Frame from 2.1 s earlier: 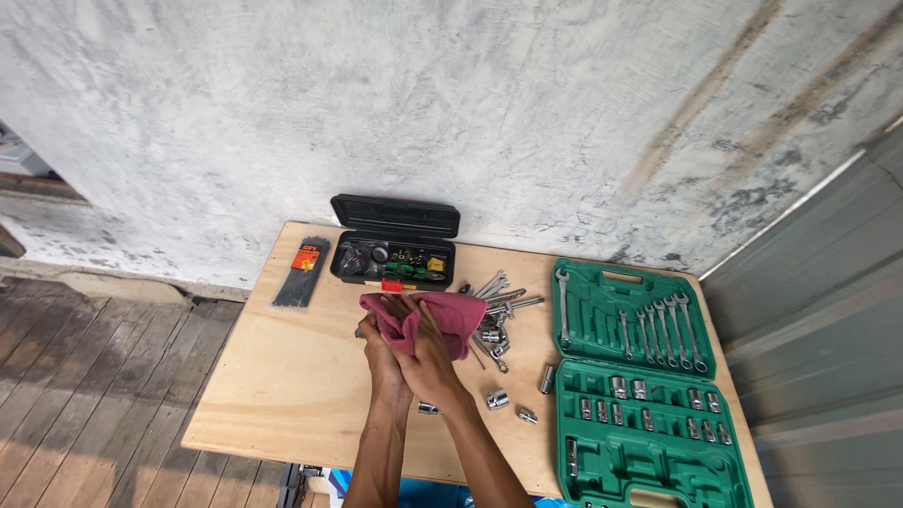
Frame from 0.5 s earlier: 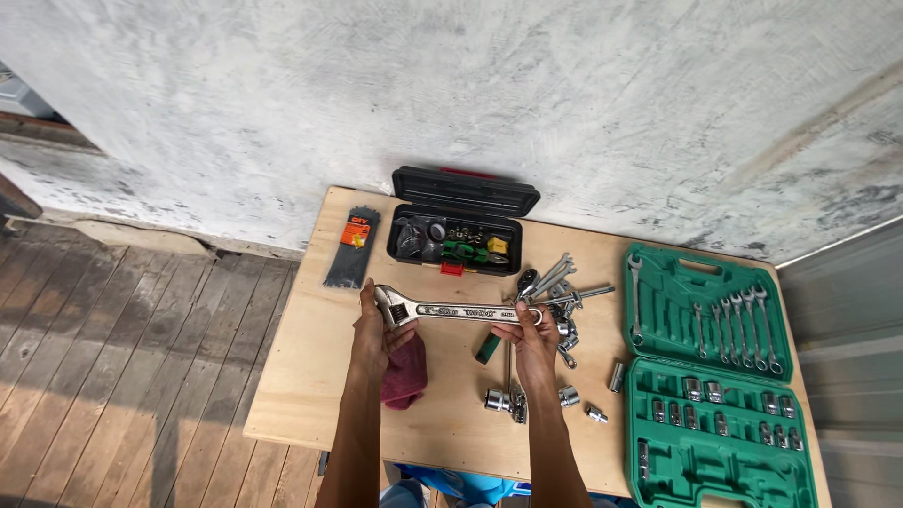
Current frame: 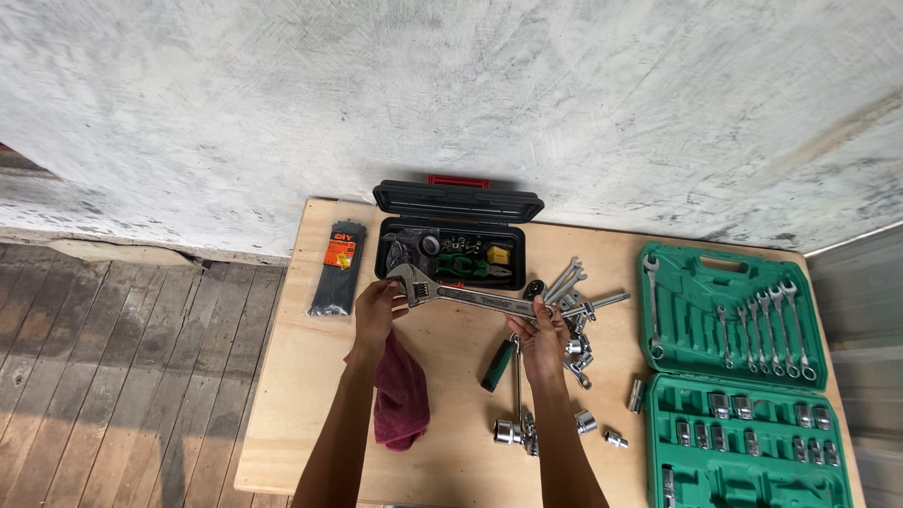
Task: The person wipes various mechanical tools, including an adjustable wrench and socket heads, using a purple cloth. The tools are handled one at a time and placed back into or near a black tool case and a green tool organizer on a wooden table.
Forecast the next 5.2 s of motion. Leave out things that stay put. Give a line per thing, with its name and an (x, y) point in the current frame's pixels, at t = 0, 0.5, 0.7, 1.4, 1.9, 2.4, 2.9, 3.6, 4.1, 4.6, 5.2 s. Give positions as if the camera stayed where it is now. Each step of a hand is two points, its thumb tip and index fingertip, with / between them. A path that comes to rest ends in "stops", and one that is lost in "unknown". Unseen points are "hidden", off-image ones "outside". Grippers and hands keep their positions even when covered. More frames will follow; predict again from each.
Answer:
large silver adjustable wrench: (466, 295) (452, 243) (451, 241) (449, 236) (449, 232) (440, 238) stops
purple cloth: (399, 395) (399, 395) (399, 395) (399, 395) (399, 395) (399, 395) (399, 395) (399, 395) (399, 395) (387, 377) (498, 345)
long L-shaped hex key: (535, 351) (535, 351) (535, 351) (535, 351) (535, 351) (535, 351) (531, 350) (510, 331) (360, 345) (288, 383) (396, 299)
left hand: (394, 281)/(400, 280) (389, 234)/(387, 234) (388, 235)/(373, 234) (388, 235)/(381, 235) (397, 232)/(393, 229) (479, 277)/(476, 275) (522, 338)/(519, 331) (506, 318)/(495, 316) (316, 357)/(325, 357) (234, 411)/(246, 412) (341, 322)/(351, 322)
right hand: (541, 300)/(533, 304) (517, 236)/(508, 241) (513, 236)/(502, 241) (507, 234)/(493, 231) (504, 243)/(491, 239) (574, 293)/(561, 287) (562, 351)/(557, 344) (546, 352)/(545, 346) (420, 351)/(426, 319) (381, 348)/(381, 339) (513, 323)/(515, 300)

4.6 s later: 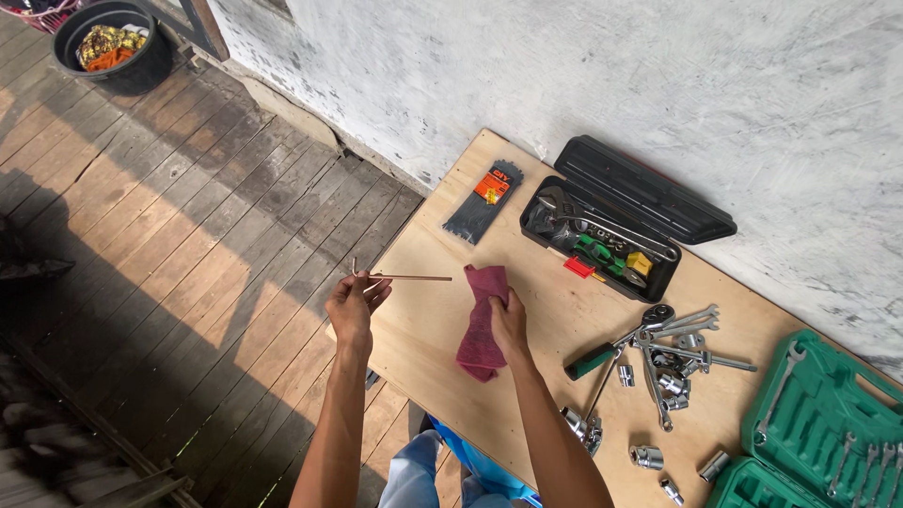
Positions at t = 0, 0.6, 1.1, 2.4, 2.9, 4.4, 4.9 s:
purple cloth: (483, 322) (665, 347) (749, 419) (714, 458) (711, 461) (770, 420) (750, 457)
long L-shaped hex key: (402, 277) (566, 266) (676, 356) (698, 403) (692, 401) (709, 382) (715, 385)
left hand: (361, 271)/(368, 278) (513, 244)/(520, 249) (634, 329)/(644, 328) (644, 354)/(657, 344) (623, 337)/(644, 343) (644, 341)/(663, 335) (639, 337)/(662, 341)
right hand: (490, 294)/(491, 287) (685, 335)/(695, 316) (725, 416)/(787, 376) (785, 457)/(779, 435) (738, 429)/(750, 410) (719, 427)/(781, 394) (755, 455)/(802, 429)

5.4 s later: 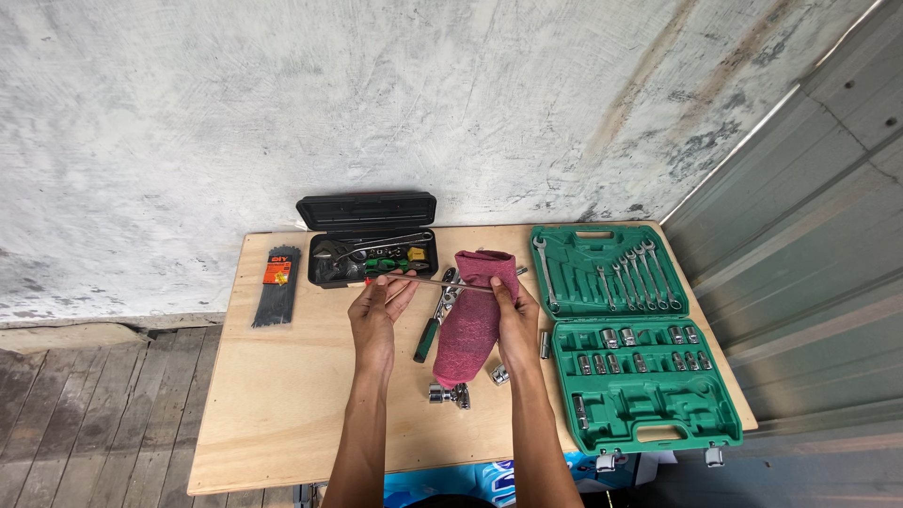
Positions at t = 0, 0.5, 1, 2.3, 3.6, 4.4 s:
purple cloth: (471, 316) (463, 325) (473, 276) (488, 322) (442, 286) (473, 275)
long L-shaped hex key: (439, 282) (415, 280) (469, 298) (452, 282) (484, 262) (452, 296)
left hand: (381, 276)/(403, 275) (413, 275)/(415, 262) (466, 309)/(473, 290) (441, 294)/(458, 296) (440, 293)/(446, 302) (441, 297)/(446, 321)
right hand: (491, 284)/(484, 277) (477, 293)/(471, 286) (483, 291)/(485, 257) (523, 278)/(511, 275) (451, 302)/(446, 263) (485, 287)/(480, 245)

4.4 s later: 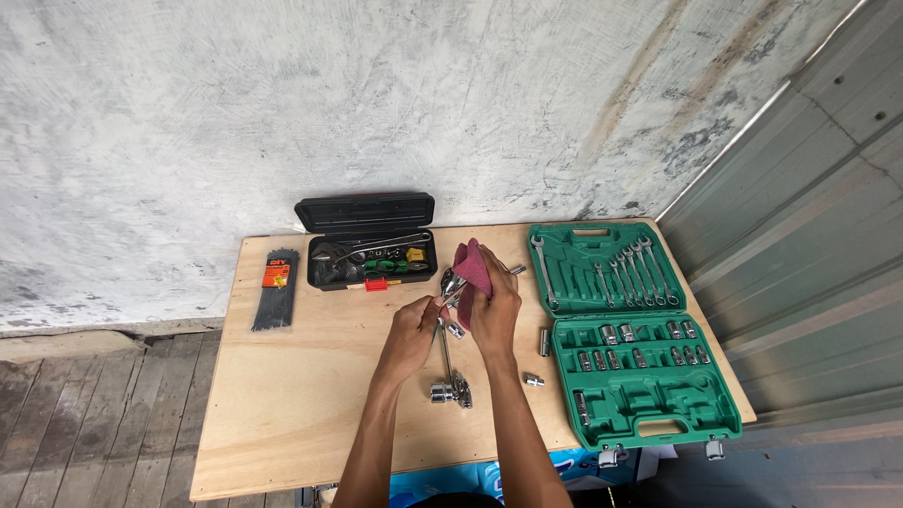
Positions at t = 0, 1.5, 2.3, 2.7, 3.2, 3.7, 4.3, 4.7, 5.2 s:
purple cloth: (471, 275) (465, 279) (460, 328) (466, 345) (474, 323) (472, 305) (391, 297) (418, 289) (439, 286)
long L-shaped hex key: (451, 296) (444, 300) (465, 289) (435, 303) (441, 316) (426, 300) (457, 272) (399, 289) (412, 287)
left hand: (440, 298)/(445, 322) (422, 305)/(435, 308) (443, 325)/(449, 323) (437, 308)/(436, 273) (441, 318)/(443, 322) (395, 294)/(405, 292) (395, 297)/(401, 280) (387, 292)/(398, 285) (386, 291)/(402, 290)
right hand: (483, 287)/(478, 246) (475, 289)/(472, 251) (454, 299)/(449, 299) (457, 336)/(448, 328) (475, 333)/(464, 309) (481, 320)/(472, 288) (409, 312)/(402, 270) (426, 306)/(422, 268) (441, 304)/(443, 268)

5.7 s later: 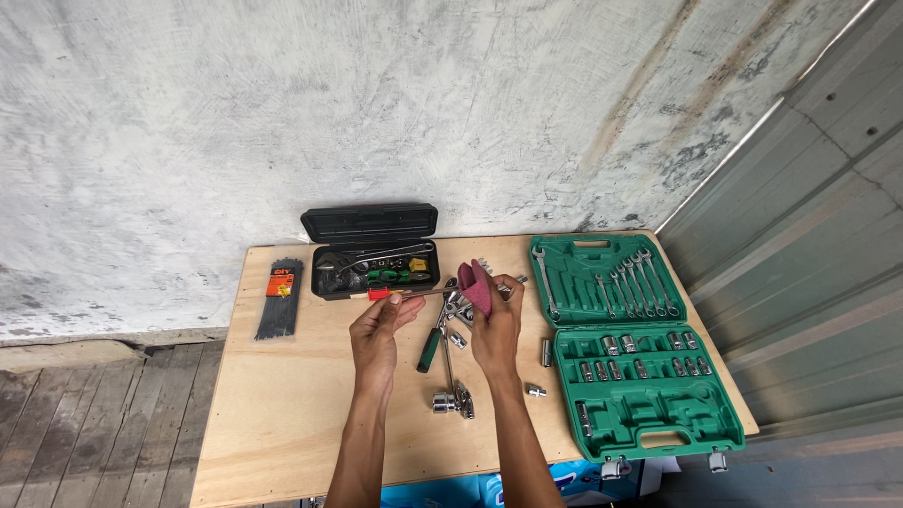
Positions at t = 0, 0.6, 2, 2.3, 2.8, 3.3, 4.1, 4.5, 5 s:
purple cloth: (474, 288) (489, 289) (391, 322) (433, 299) (352, 309) (396, 300) (420, 332) (428, 324) (450, 323)
long L-shaped hex key: (430, 292) (443, 292) (435, 302) (389, 299) (394, 296) (369, 301) (400, 304) (407, 309) (409, 315)
left hand: (397, 296)/(412, 296) (404, 299)/(420, 300) (376, 310)/(391, 303) (343, 300)/(362, 305) (337, 303)/(354, 295) (346, 305)/(365, 308) (354, 300)/(372, 298) (352, 303)/(370, 308) (352, 309)/(371, 308)
right hand: (478, 304)/(477, 268) (494, 313)/(497, 269) (403, 342)/(394, 292) (436, 324)/(438, 278) (361, 330)/(358, 285) (396, 315)/(400, 277) (447, 297)/(446, 297) (449, 303)/(447, 292) (474, 302)/(474, 289)

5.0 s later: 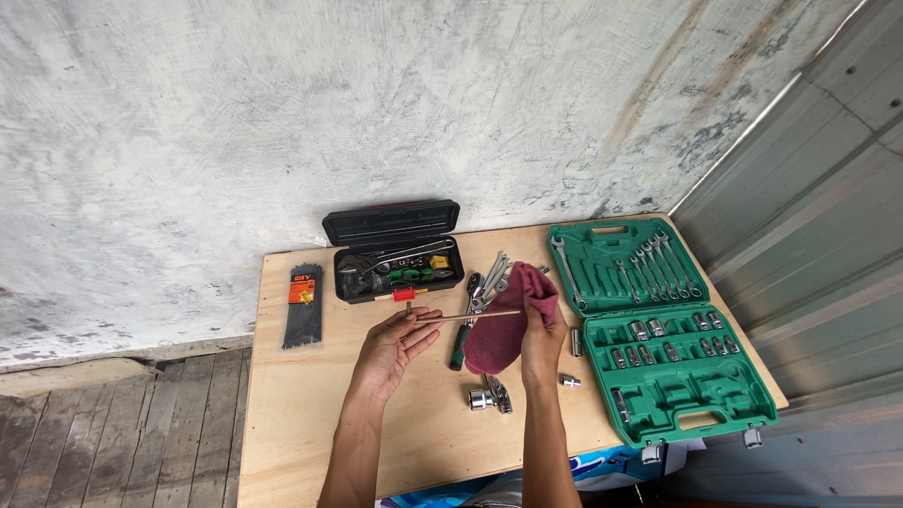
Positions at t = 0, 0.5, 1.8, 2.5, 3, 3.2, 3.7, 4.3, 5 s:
purple cloth: (505, 322) (455, 297) (426, 316) (463, 336) (498, 298) (464, 299) (467, 379) (497, 286) (478, 354)
long L-shaped hex key: (466, 316) (430, 303) (404, 306) (429, 299) (443, 293) (449, 318) (456, 325) (452, 312) (476, 323)
left hand: (410, 312)/(428, 311) (431, 304)/(446, 298) (404, 305)/(415, 292) (400, 296)/(407, 286) (437, 317)/(451, 306) (451, 324)/(460, 310) (447, 336)/(456, 330) (444, 332)/(454, 317) (470, 333)/(479, 321)
right hand: (529, 300)/(527, 287) (459, 309)/(465, 282) (436, 334)/(435, 296) (484, 309)/(482, 301) (507, 294)/(513, 271) (473, 309)/(469, 284) (481, 304)/(473, 312) (502, 296)/(508, 270) (513, 290)/(500, 300)

